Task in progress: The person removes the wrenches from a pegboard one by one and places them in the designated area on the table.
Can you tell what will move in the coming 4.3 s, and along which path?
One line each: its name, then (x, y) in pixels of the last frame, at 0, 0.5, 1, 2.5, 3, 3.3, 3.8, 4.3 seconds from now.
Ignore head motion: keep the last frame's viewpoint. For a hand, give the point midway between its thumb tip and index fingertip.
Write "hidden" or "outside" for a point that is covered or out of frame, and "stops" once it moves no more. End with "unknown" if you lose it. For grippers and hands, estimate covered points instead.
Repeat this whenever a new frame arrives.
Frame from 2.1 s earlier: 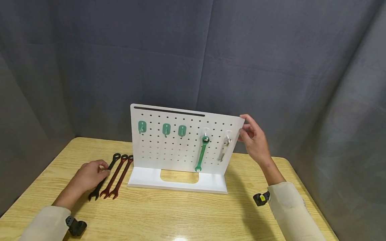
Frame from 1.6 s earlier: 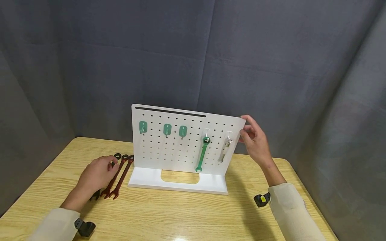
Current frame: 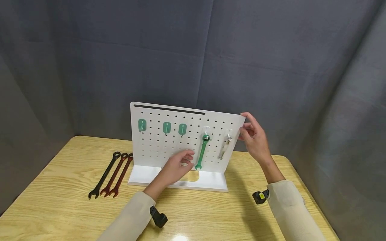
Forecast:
green metallic wrench: (202, 152) (204, 152) (204, 155) (204, 161) (205, 161) (205, 161) (205, 164) (190, 168)
left hand: (196, 157) (203, 157) (206, 160) (206, 167) (208, 167) (208, 167) (208, 169) (194, 175)

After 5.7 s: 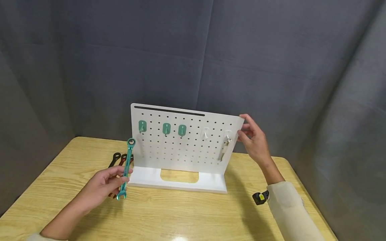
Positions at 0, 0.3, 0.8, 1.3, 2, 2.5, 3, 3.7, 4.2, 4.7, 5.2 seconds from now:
green metallic wrench: (127, 168) (117, 168) (106, 169) (96, 171) (94, 173) stops
left hand: (135, 171) (124, 170) (112, 171) (100, 170) (99, 172) (98, 171) (98, 172) (107, 169) (139, 168) (170, 173) (198, 167)

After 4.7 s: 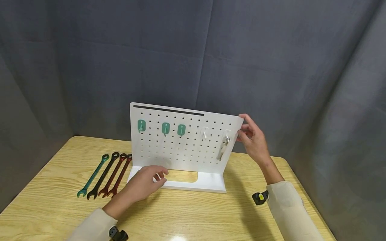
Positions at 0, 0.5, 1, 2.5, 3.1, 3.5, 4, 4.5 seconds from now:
small silver wrench with white label: (223, 149) (223, 149) (223, 149) (225, 154) (226, 157) (227, 157) (228, 157) (233, 157)
left hand: (169, 173) (197, 167) (211, 159) (225, 158) (228, 159) (228, 159) (229, 158) (233, 158)

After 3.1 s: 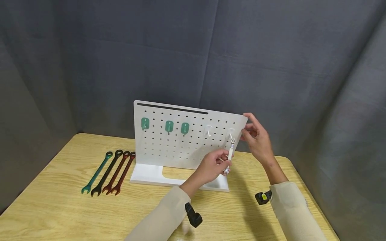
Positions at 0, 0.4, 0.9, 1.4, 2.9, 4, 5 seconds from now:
small silver wrench with white label: (230, 156) (230, 156) (232, 156) (237, 156) (198, 174) (117, 166) (91, 163)
left hand: (231, 158) (232, 158) (233, 157) (237, 157) (201, 174) (125, 165) (102, 161)

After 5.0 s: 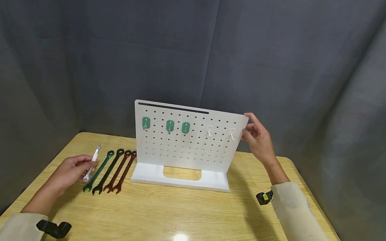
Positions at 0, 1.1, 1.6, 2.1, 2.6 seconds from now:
left hand: (103, 160) (98, 166) (98, 165) stops

